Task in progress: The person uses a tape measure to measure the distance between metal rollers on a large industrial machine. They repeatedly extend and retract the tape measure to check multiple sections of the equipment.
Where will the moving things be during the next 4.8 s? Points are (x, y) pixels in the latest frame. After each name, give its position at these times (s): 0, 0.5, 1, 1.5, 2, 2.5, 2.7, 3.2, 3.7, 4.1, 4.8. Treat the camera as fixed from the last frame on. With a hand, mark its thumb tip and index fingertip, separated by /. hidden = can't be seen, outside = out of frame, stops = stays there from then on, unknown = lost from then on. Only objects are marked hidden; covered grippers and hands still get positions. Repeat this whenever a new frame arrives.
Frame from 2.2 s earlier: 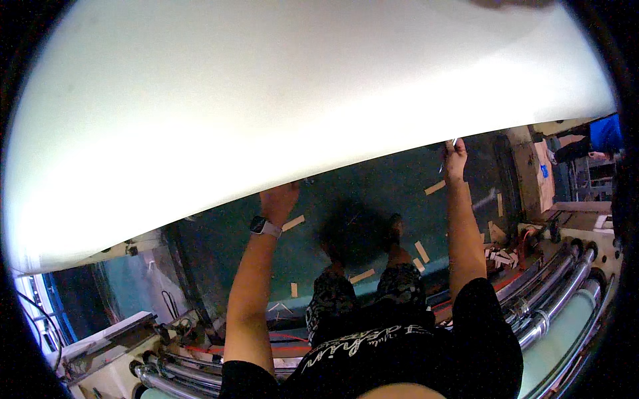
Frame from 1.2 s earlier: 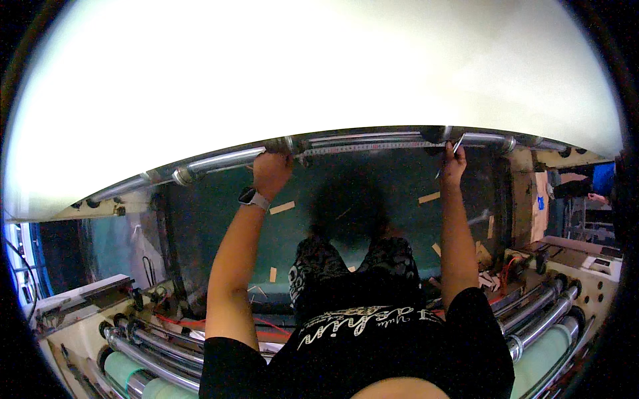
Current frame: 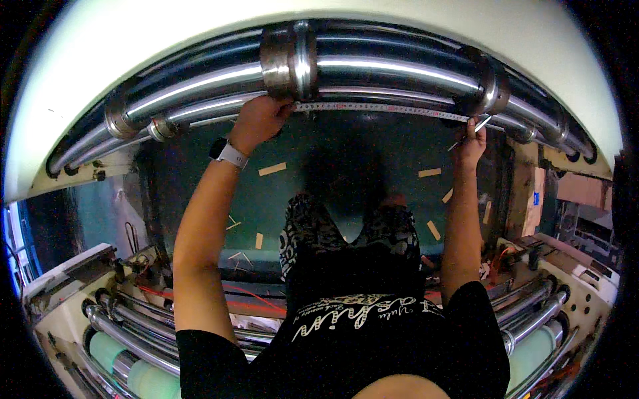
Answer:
left hand: (292, 109)/(290, 104) (298, 108)/(298, 105) (294, 108)/(296, 107) (294, 106)/(296, 103) (293, 107)/(299, 101) (295, 105)/(302, 96) (292, 105)/(297, 102) (294, 101)/(301, 94) (294, 105)/(295, 98) stops

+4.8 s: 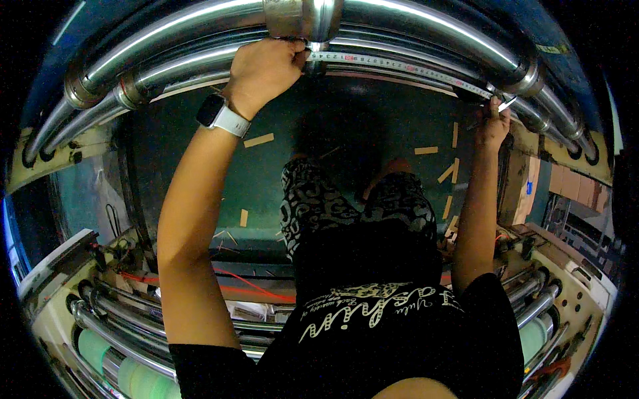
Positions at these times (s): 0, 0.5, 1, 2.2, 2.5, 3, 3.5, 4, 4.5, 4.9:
green tape measure: (387, 64) (387, 62) (386, 62) (323, 160) (261, 165) (303, 167) (309, 185) (293, 171) (265, 172) (287, 174)
metal hex key: (499, 110) (499, 110) (499, 110) (476, 119) (475, 115) (481, 117) (464, 112) (469, 109) (482, 112) (475, 90)
left hand: (300, 55)/(298, 52) (300, 55)/(298, 53) (302, 54)/(298, 52) (243, 168)/(246, 162) (213, 196)/(208, 199) (235, 185)/(231, 184) (249, 197)/(248, 193) (238, 186)/(234, 187) (209, 196)/(207, 194) (238, 183)/(234, 184)
right hand: (495, 98)/(495, 103) (496, 97)/(496, 102) (494, 99)/(495, 103) (473, 126)/(468, 126) (476, 124)/(469, 124) (483, 124)/(485, 123) (469, 122)/(469, 120) (465, 100)/(458, 96) (474, 108)/(472, 109) (468, 95)/(468, 101)

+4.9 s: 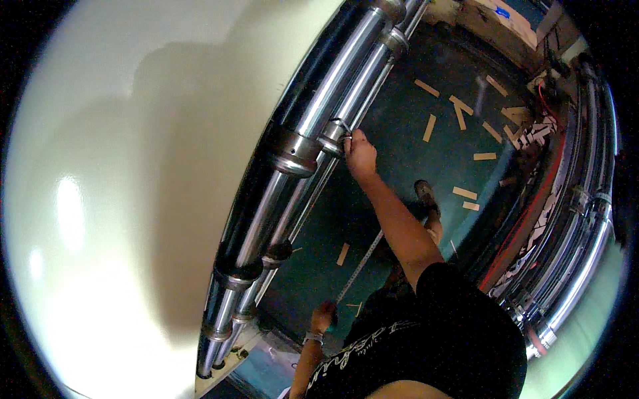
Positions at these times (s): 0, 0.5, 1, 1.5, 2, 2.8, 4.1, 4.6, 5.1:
green tape measure: (354, 275) (354, 277) (369, 269) (377, 259) (378, 260) (379, 250) (361, 254) stops
metal hex key: (343, 127) (343, 129) (368, 142) (355, 122) (363, 142) (374, 132) (333, 178) (303, 197) (308, 202)
left hand: (332, 306)/(332, 307) (330, 309)/(332, 309) (343, 305)/(343, 306) (353, 298)/(350, 299) (346, 294)/(345, 297) (353, 293)/(353, 290) (352, 297)/(353, 301) (350, 292)/(349, 295) (353, 291)/(356, 294)
right hand: (345, 139)/(352, 139) (345, 138)/(353, 140) (380, 142)/(377, 138) (366, 126)/(363, 122) (372, 136)/(368, 130) (378, 143)/(374, 135) (315, 144)/(317, 149) (297, 152)/(297, 159) (307, 170)/(309, 190)

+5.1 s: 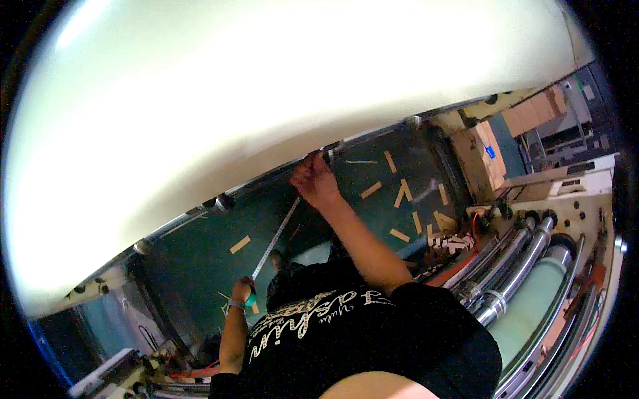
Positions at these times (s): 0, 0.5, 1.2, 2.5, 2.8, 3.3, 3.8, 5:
green tape measure: (272, 245) (269, 239) (274, 239) (282, 224) (279, 221) (267, 210) (260, 168) (254, 168)
metal hex key: (303, 174) hidden hidden hidden hidden hidden (353, 136) hidden
left hand: (249, 278)/(250, 281) (250, 280)/(252, 281) (260, 283)/(262, 286) (265, 270)/(268, 275) (256, 269)/(258, 274) (212, 262)/(210, 270) (193, 208)/(191, 200) (193, 195)/(190, 188)
right hand: (319, 153)/(310, 166) (355, 132)/(353, 121) (338, 113)/(338, 98) (331, 103)/(332, 94) (330, 101)/(332, 89) (371, 110)/(368, 105) (349, 129)/(352, 131) (361, 125)/(364, 128)

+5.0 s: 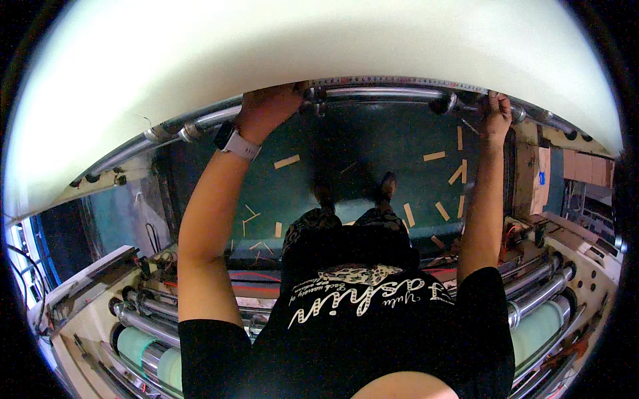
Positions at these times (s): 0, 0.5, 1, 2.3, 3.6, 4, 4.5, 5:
green tape measure: (384, 79) (384, 80) (376, 91) (383, 85) hidden (375, 95) (378, 92) (384, 84)
metal hex key: hidden hidden (477, 110) (472, 109) hidden hidden hidden (497, 102)
left hand: (302, 80)/(299, 70) (305, 84)/(299, 69) (281, 93)/(277, 88) (273, 91)/(277, 79) (294, 91)/(297, 71) (297, 86)/(296, 68) (294, 87)/(298, 72) (298, 83)/(299, 70)
right hand: (491, 93)/(493, 97) (491, 90)/(492, 91) (473, 97)/(464, 105) (470, 98)/(462, 101) (492, 96)/(496, 89) (492, 96)/(494, 90) (494, 95)/(494, 92) (492, 93)/(490, 94)

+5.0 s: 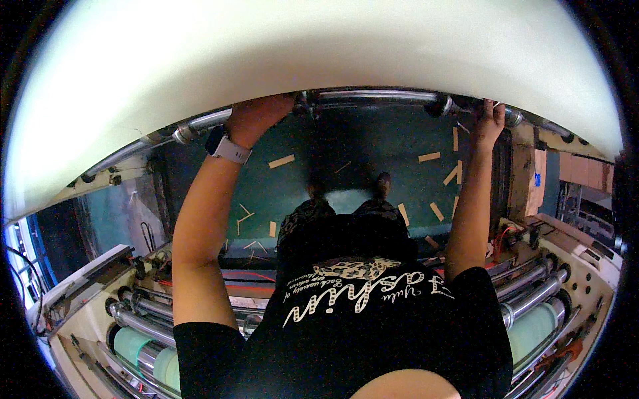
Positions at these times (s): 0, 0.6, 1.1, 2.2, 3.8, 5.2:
left hand: (290, 87)/(292, 73) (291, 90)/(283, 81) (282, 90)/(276, 82) (293, 85)/(290, 70) (296, 87)/(292, 86) (295, 86)/(291, 84)
right hand: (488, 97)/(486, 98) (477, 104)/(462, 106) (474, 105)/(456, 103) (487, 99)/(487, 106) (494, 96)/(493, 105) (493, 97)/(492, 103)

